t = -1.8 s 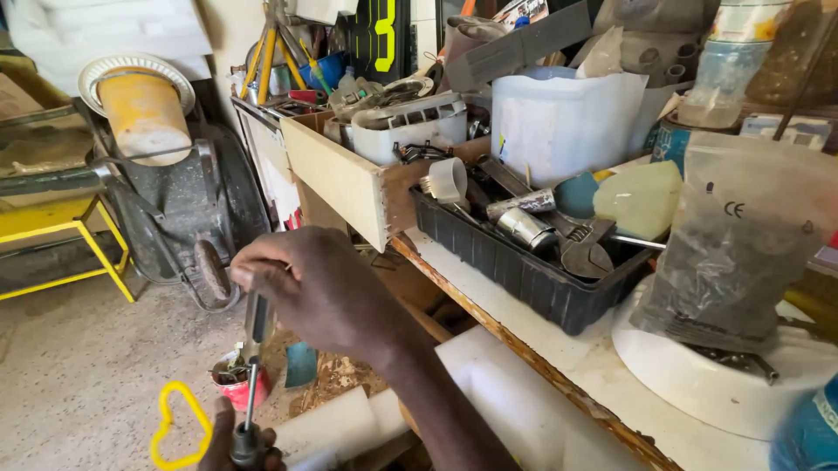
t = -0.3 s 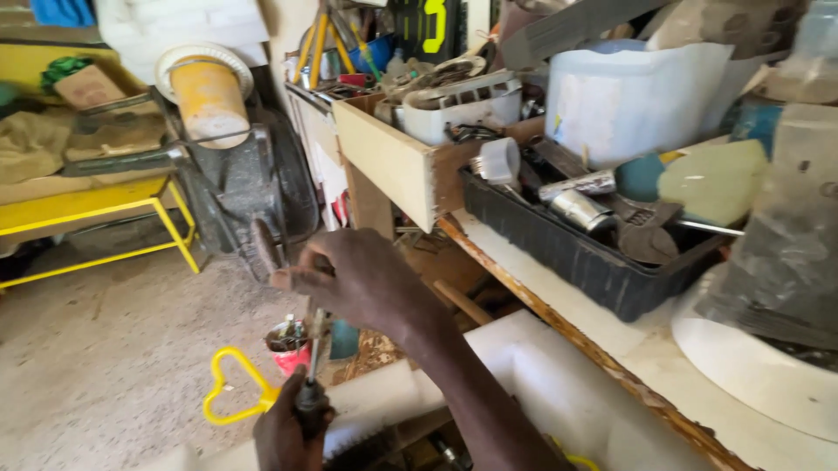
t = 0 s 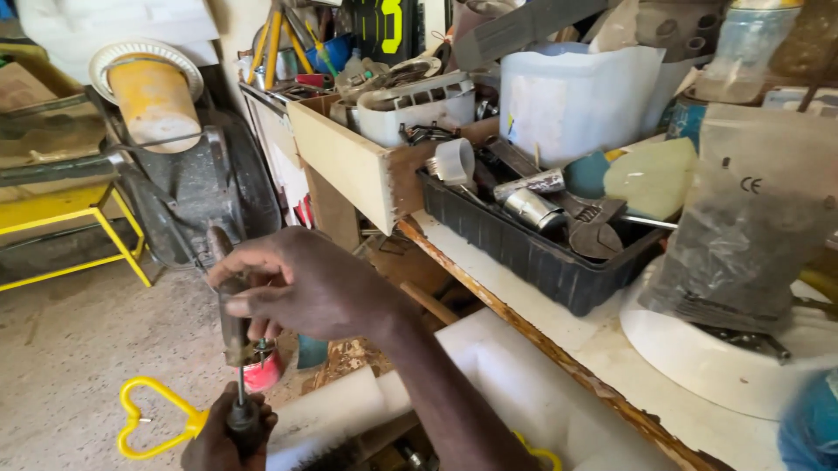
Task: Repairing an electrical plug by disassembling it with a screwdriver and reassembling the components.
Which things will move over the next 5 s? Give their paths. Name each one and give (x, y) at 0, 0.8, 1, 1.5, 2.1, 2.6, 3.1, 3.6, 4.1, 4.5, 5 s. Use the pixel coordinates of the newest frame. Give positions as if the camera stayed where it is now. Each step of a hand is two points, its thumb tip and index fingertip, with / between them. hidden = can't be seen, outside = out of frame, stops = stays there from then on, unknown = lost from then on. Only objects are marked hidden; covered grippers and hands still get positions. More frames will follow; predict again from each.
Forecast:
dark-handled screwdriver: (238, 358) (268, 323) (275, 307) (301, 309) (277, 326) (276, 318) (287, 324) (292, 331) (289, 335) (281, 336) (284, 327)
tool with yellow heart-shaped handle: (162, 420) (189, 395) (205, 385) (229, 400) (186, 422) (216, 414) (219, 405) (223, 403) (219, 406) (222, 414) (224, 415)
left hand: (231, 385)/(245, 392) (237, 384)/(257, 381) (295, 394)/(290, 387) (286, 386)/(297, 411) (286, 385)/(276, 363) (309, 373)/(312, 359) (306, 369)/(309, 366) (309, 370)/(312, 366) (304, 371)/(307, 367) (306, 371)/(312, 365) (307, 373)/(316, 366)
right hand: (227, 312)/(208, 287) (248, 274)/(258, 251) (259, 278)/(262, 250) (288, 270)/(290, 255) (258, 299)/(256, 278) (251, 291)/(246, 253) (236, 284)/(266, 250) (250, 291)/(290, 288) (248, 287)/(277, 259) (241, 289)/(276, 270) (250, 289)/(276, 269)

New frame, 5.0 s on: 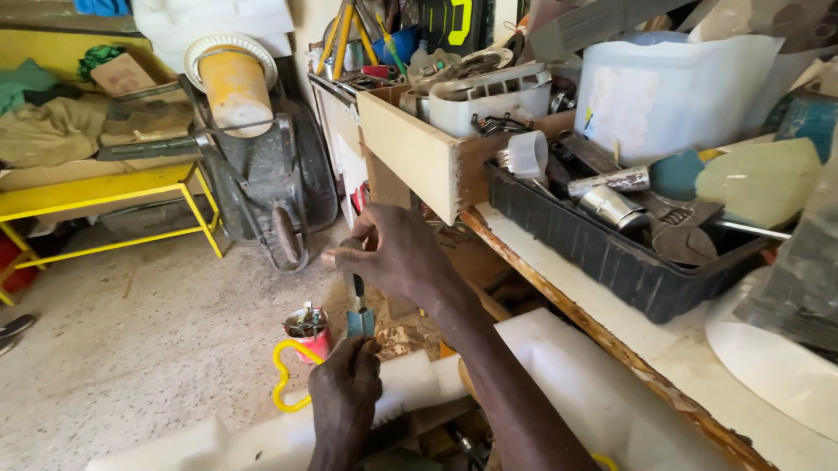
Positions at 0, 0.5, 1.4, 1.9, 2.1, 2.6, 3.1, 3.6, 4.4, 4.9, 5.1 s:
right hand: (331, 262)/(353, 245) (329, 259)/(354, 246) (330, 262)/(355, 246) (333, 265)/(351, 247) (349, 266)/(330, 244) (347, 269)/(326, 244) (347, 266)/(331, 245) (352, 263)/(335, 243) (340, 271)/(341, 246) (350, 268)/(343, 241) (351, 268)/(352, 256)

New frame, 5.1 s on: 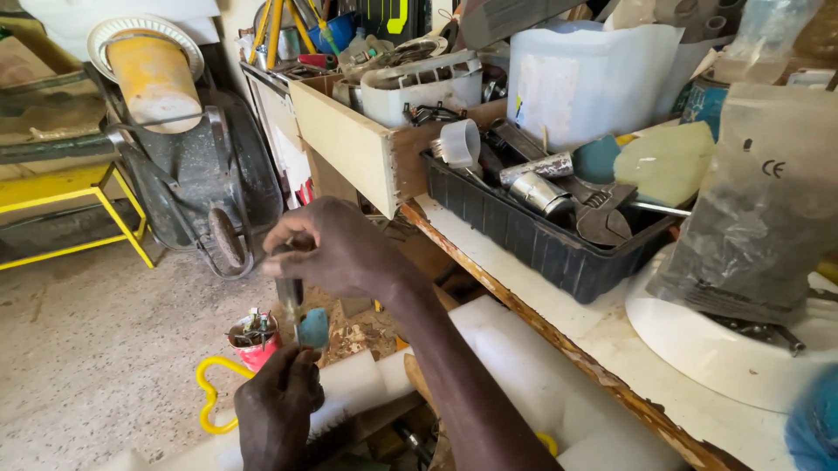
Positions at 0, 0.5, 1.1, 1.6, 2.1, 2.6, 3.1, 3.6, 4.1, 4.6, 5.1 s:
tool with yellow heart-shaped handle: (220, 394) (220, 393) (197, 403) (193, 405) (186, 408) (188, 408) (186, 411) (181, 413) (213, 399) (222, 395) (203, 403)
right hand: (264, 273)/(266, 260) (261, 281)/(272, 261) (252, 273)/(274, 257) (248, 287)/(260, 263) (253, 278)/(239, 250) (263, 282)/(246, 256) (259, 296)/(252, 275) (261, 287)/(255, 259) (253, 289)/(277, 269) (240, 291)/(290, 264) (249, 294)/(270, 269)

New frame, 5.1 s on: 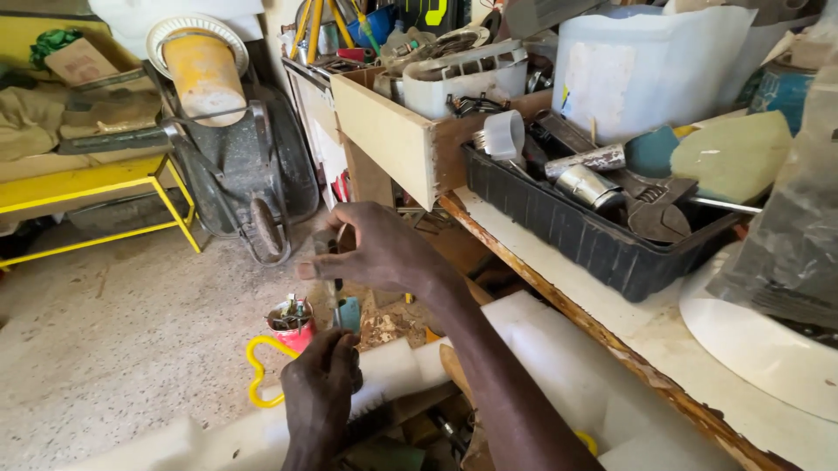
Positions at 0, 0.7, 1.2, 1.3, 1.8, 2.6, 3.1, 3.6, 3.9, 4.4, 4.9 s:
dark-handled screwdriver: (334, 298) (347, 284) (395, 220) (406, 215) (387, 311) (396, 312) (399, 311) (393, 312) (393, 311) (393, 313) (403, 311)
tool with yellow heart-shaped handle: (268, 372) (261, 374) (217, 422) (212, 442) hidden hidden hidden hidden outside stops
left hand: (351, 340)/(360, 340) (364, 358)/(349, 338) (366, 368)/(343, 355) (369, 372)/(342, 366) (415, 462)/(398, 456) unknown
right hand: (301, 275)/(320, 253) (322, 243)/(340, 242) (416, 126)/(413, 106) (425, 117)/(421, 97) (352, 236)/(345, 236) (343, 244)/(338, 250) (346, 246)/(342, 246) (339, 253)/(331, 253) (341, 253)/(333, 254) (341, 256)/(336, 256) (350, 252)/(346, 255)

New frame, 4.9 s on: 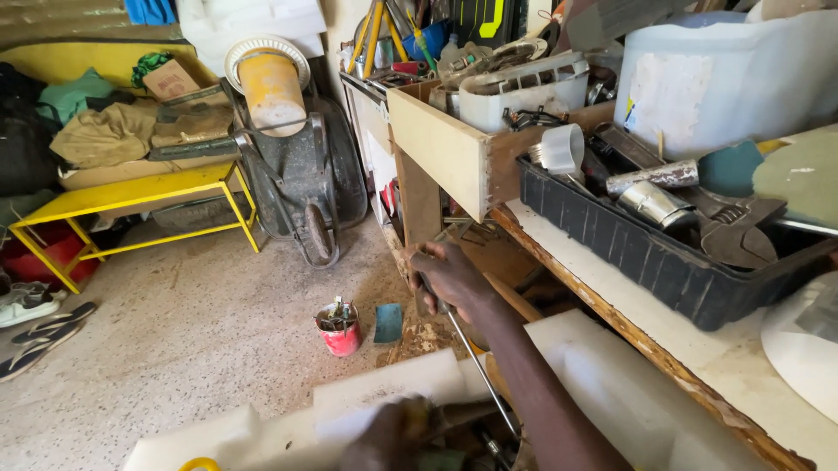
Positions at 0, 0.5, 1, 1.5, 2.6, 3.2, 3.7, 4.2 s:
dark-handled screwdriver: (453, 319) (440, 332) (427, 353) (435, 338) (472, 396) (475, 399) (472, 408) (467, 405)
yellow-handled screwdriver: (416, 419) (359, 402) (373, 394) (370, 375) (380, 381) (460, 333) (459, 370) (463, 358)
left hand: (386, 389)/(395, 402) (337, 363)/(349, 375) (376, 361)/(370, 359) (374, 386)/(382, 376) (387, 385)/(385, 376) (419, 411)/(424, 403) (488, 470)/(474, 463) (474, 449)/(462, 462)
right hand: (405, 259)/(400, 262) (382, 301)/(385, 303) (359, 350)/(352, 338) (375, 311)/(387, 307) (428, 308)/(434, 316) (448, 280)/(447, 277) (436, 319)/(441, 319) (447, 303)/(447, 302)

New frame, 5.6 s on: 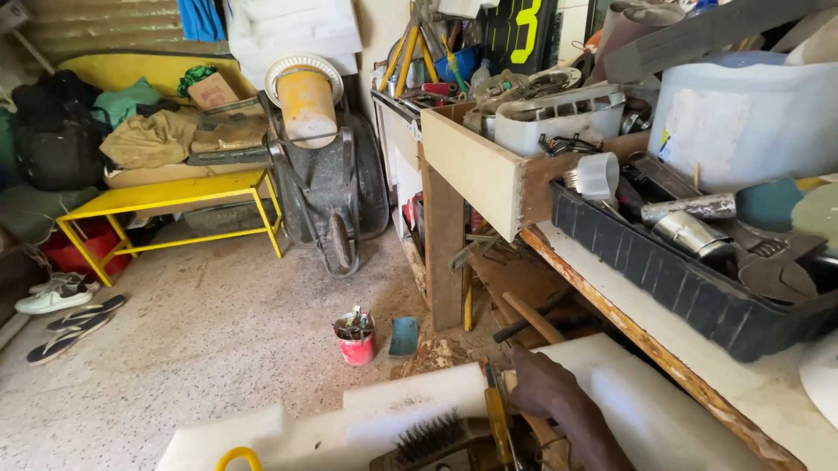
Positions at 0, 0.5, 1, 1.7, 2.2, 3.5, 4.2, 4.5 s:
white electrical plug: hidden (401, 399) (385, 377) (352, 380) (352, 378) (332, 367) (337, 357) (342, 357)
wide paintbrush with wooden handle: (547, 438) (537, 420) (514, 356) (396, 334) (396, 338) (413, 345) stops
right hand: (515, 400)/(514, 358) (501, 361)/(511, 321) (539, 275)/(535, 264) (379, 351)/(404, 367) (375, 362)/(376, 348) (388, 368)/(396, 346) (385, 370)/(390, 370) (373, 361)/(378, 358)

